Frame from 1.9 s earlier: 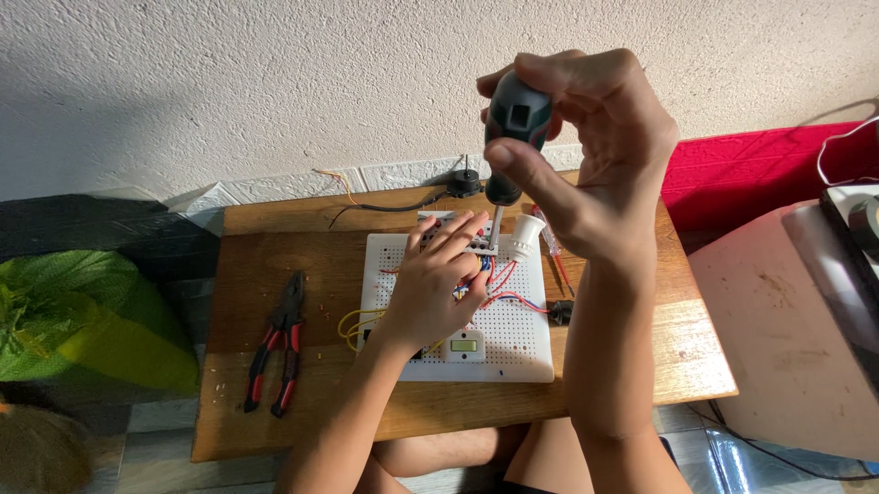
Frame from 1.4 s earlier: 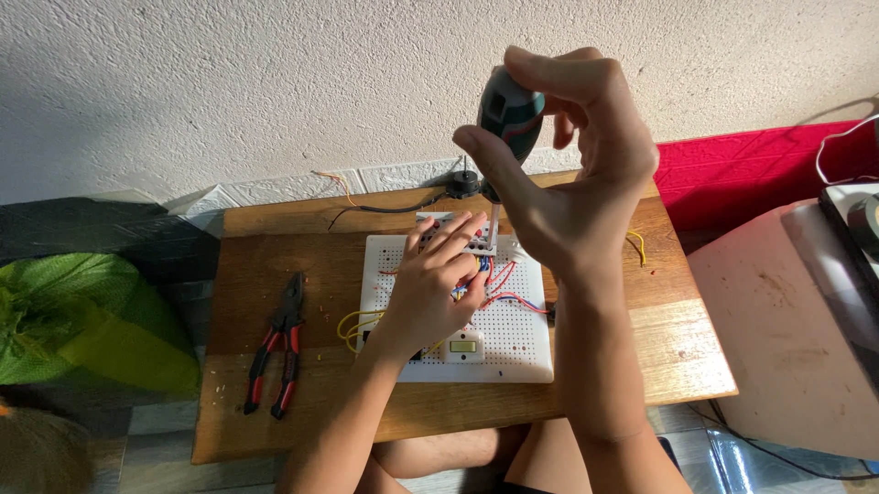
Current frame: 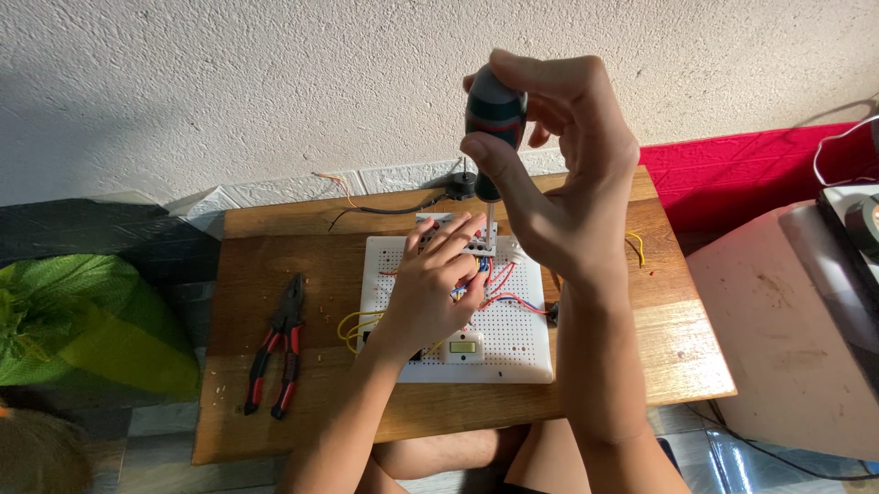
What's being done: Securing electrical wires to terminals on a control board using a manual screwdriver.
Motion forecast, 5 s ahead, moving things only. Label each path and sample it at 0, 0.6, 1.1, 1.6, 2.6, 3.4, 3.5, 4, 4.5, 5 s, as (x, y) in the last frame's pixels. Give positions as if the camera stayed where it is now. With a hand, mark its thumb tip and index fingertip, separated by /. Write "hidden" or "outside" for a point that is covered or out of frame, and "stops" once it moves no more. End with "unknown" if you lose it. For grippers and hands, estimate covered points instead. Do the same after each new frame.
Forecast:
green-handled screwdriver: (494, 140) (504, 137) (505, 144) (501, 145) (498, 137) (500, 142) (503, 139) (512, 135) (503, 140) (507, 140)
right hand: (465, 135)/(501, 73) (429, 114)/(511, 70) (504, 144)/(528, 89) (470, 135)/(497, 68) (457, 126)/(495, 60) (466, 146)/(505, 70) (468, 138)/(507, 65) (441, 123)/(518, 60) (509, 141)/(513, 72) (481, 136)/(517, 72)

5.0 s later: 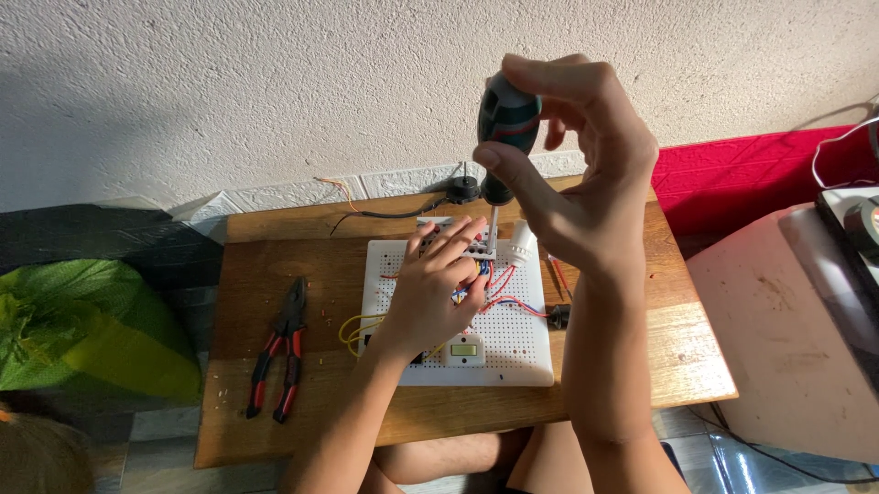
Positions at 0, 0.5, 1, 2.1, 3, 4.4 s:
right hand: (481, 141)/(515, 78) (440, 140)/(512, 71) (496, 133)/(513, 75) (437, 134)/(502, 81) (477, 159)/(509, 93) (478, 149)/(515, 83)

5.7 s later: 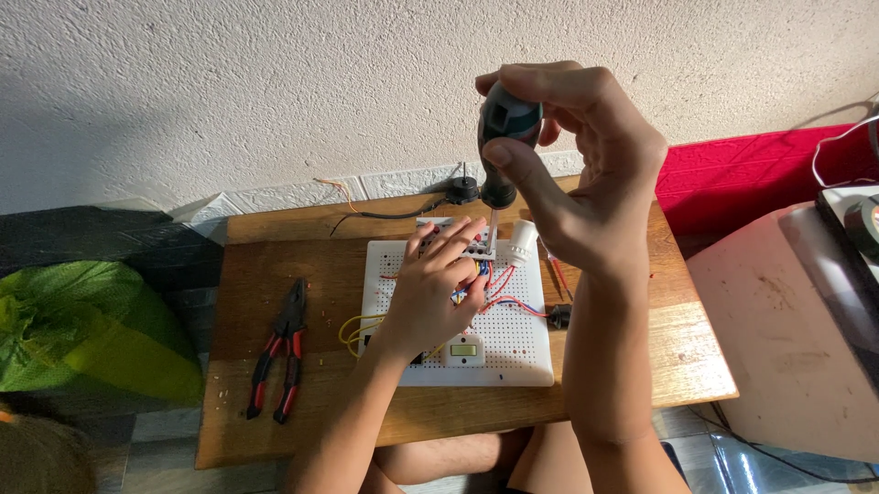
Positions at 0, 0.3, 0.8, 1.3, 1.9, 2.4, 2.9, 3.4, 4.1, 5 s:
green-handled screwdriver: (507, 148) (510, 147) (509, 148) (505, 146) (503, 147) (510, 143) (517, 143) (522, 158) (498, 138) (518, 152)
right hand: (489, 139)/(512, 90) (481, 133)/(517, 87) (456, 137)/(515, 88) (464, 132)/(513, 77) (472, 140)/(509, 90) (468, 132)/(512, 79) (450, 128)/(522, 75) (534, 174)/(545, 104) (467, 139)/(499, 74) (524, 168)/(537, 92)

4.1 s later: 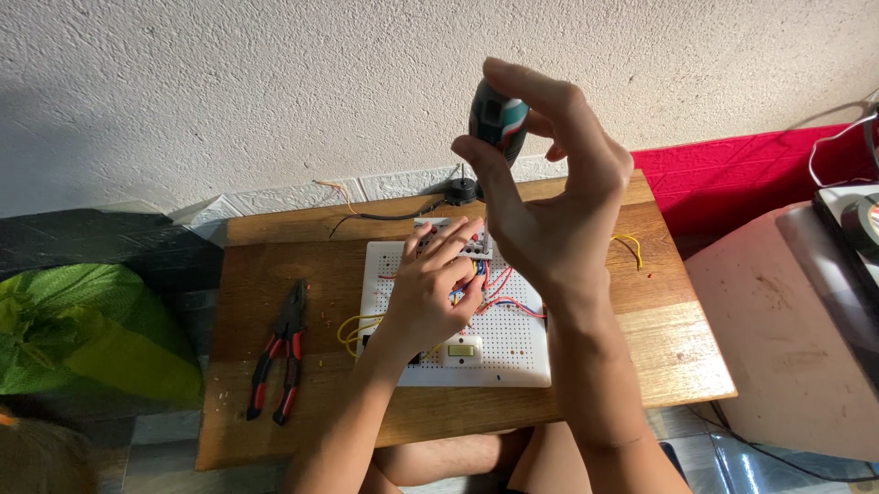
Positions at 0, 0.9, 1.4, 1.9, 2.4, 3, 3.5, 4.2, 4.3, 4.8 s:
green-handled screwdriver: (494, 141) (514, 154) (489, 147) (488, 145) (485, 144) (490, 145) (492, 145) (521, 148) (560, 144) (735, 271)
left hand: (474, 276)/(461, 291) (477, 277)/(468, 288) (475, 276)/(463, 291) (474, 276)/(461, 291) (473, 277)/(461, 289) (489, 294)/(474, 293) (505, 316)/(468, 299) (433, 245)/(435, 245) (434, 245)/(435, 241) (485, 292)/(466, 243)
right hand: (463, 142)/(495, 78) (520, 171)/(533, 96) (457, 153)/(485, 80) (452, 146)/(480, 83) (449, 146)/(479, 77) (451, 156)/(484, 81) (463, 159)/(496, 66) (501, 147)/(554, 51) (555, 152)/(618, 37) (874, 280)/(801, 199)

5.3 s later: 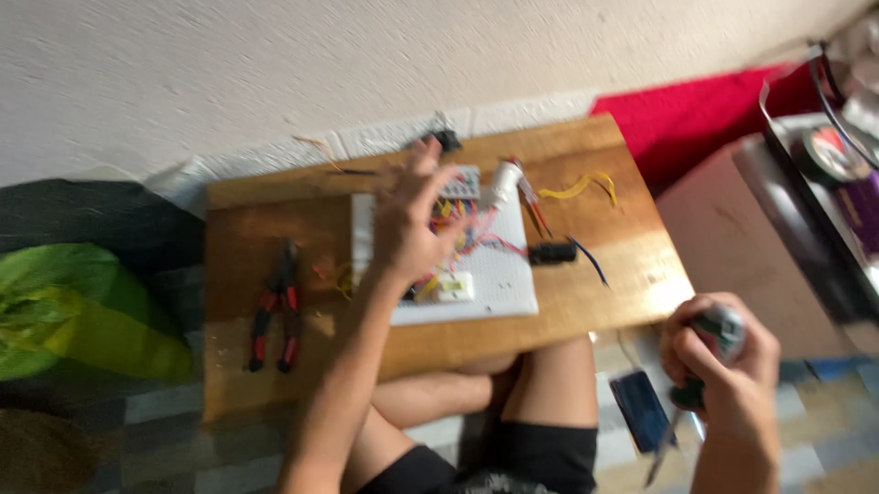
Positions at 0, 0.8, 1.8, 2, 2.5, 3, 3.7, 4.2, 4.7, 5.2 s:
green-handled screwdriver: (698, 377) (542, 420) (501, 423) (504, 424) (518, 424) (531, 398) (503, 384) (494, 376) (492, 353) (476, 343)
loose yellow wire: (585, 181) (585, 181) (585, 181) (585, 181) (585, 181) (585, 181) (603, 160) (601, 176) stops
short blue wire: (591, 259) (591, 259) (591, 259) (591, 259) (591, 259) (591, 259) (591, 259) (591, 259) (610, 241) (568, 280)
left hand: (471, 220)/(456, 171) (532, 437)/(527, 431) (495, 444)/(489, 444) (497, 449)/(491, 444) (512, 448)/(506, 453) (516, 427)/(525, 421) (492, 419)/(499, 386) (486, 412)/(492, 383) (484, 386)/(489, 355) (465, 388)/(466, 348)
right hand: (673, 332)/(686, 320) (602, 389)/(575, 381) (619, 406)/(663, 386) (618, 402)/(658, 380) (621, 404)/(657, 377) (633, 317)/(637, 306) (642, 173)/(643, 160) (616, 218)/(625, 207) (616, 252)/(615, 243) (575, 289)/(563, 288)

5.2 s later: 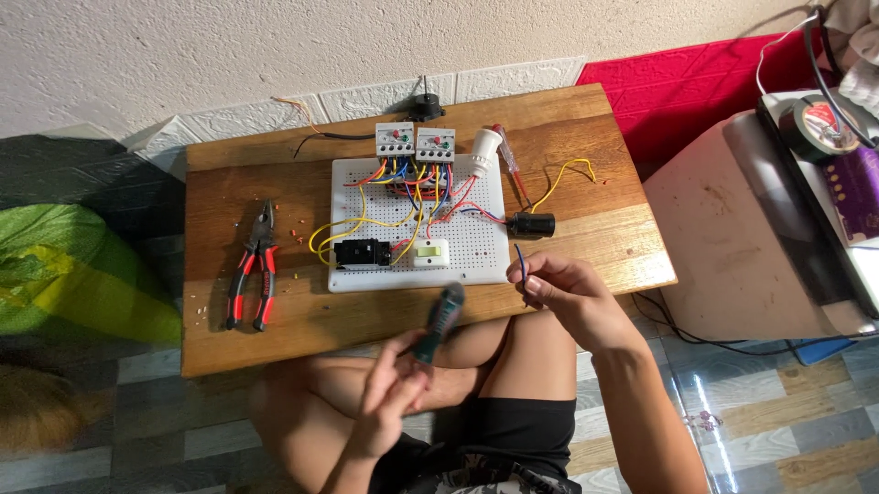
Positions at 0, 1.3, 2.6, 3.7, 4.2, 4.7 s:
green-handled screwdriver: (434, 333) (318, 224) (427, 283) (403, 63) (400, 71) (395, 56)
short blue wire: (523, 272) (442, 276) (395, 383) (336, 180) (346, 199) (359, 203)
left hand: (420, 377)/(426, 338) (316, 270)/(307, 243) (390, 382)/(395, 382) (364, 172)/(352, 180) (362, 186)/(355, 199) (370, 193)/(361, 210)
right hand: (530, 281)/(519, 280) (441, 279)/(437, 279) (407, 285)/(415, 226) (329, 48)/outside (288, 57)/outside (285, 51)/outside

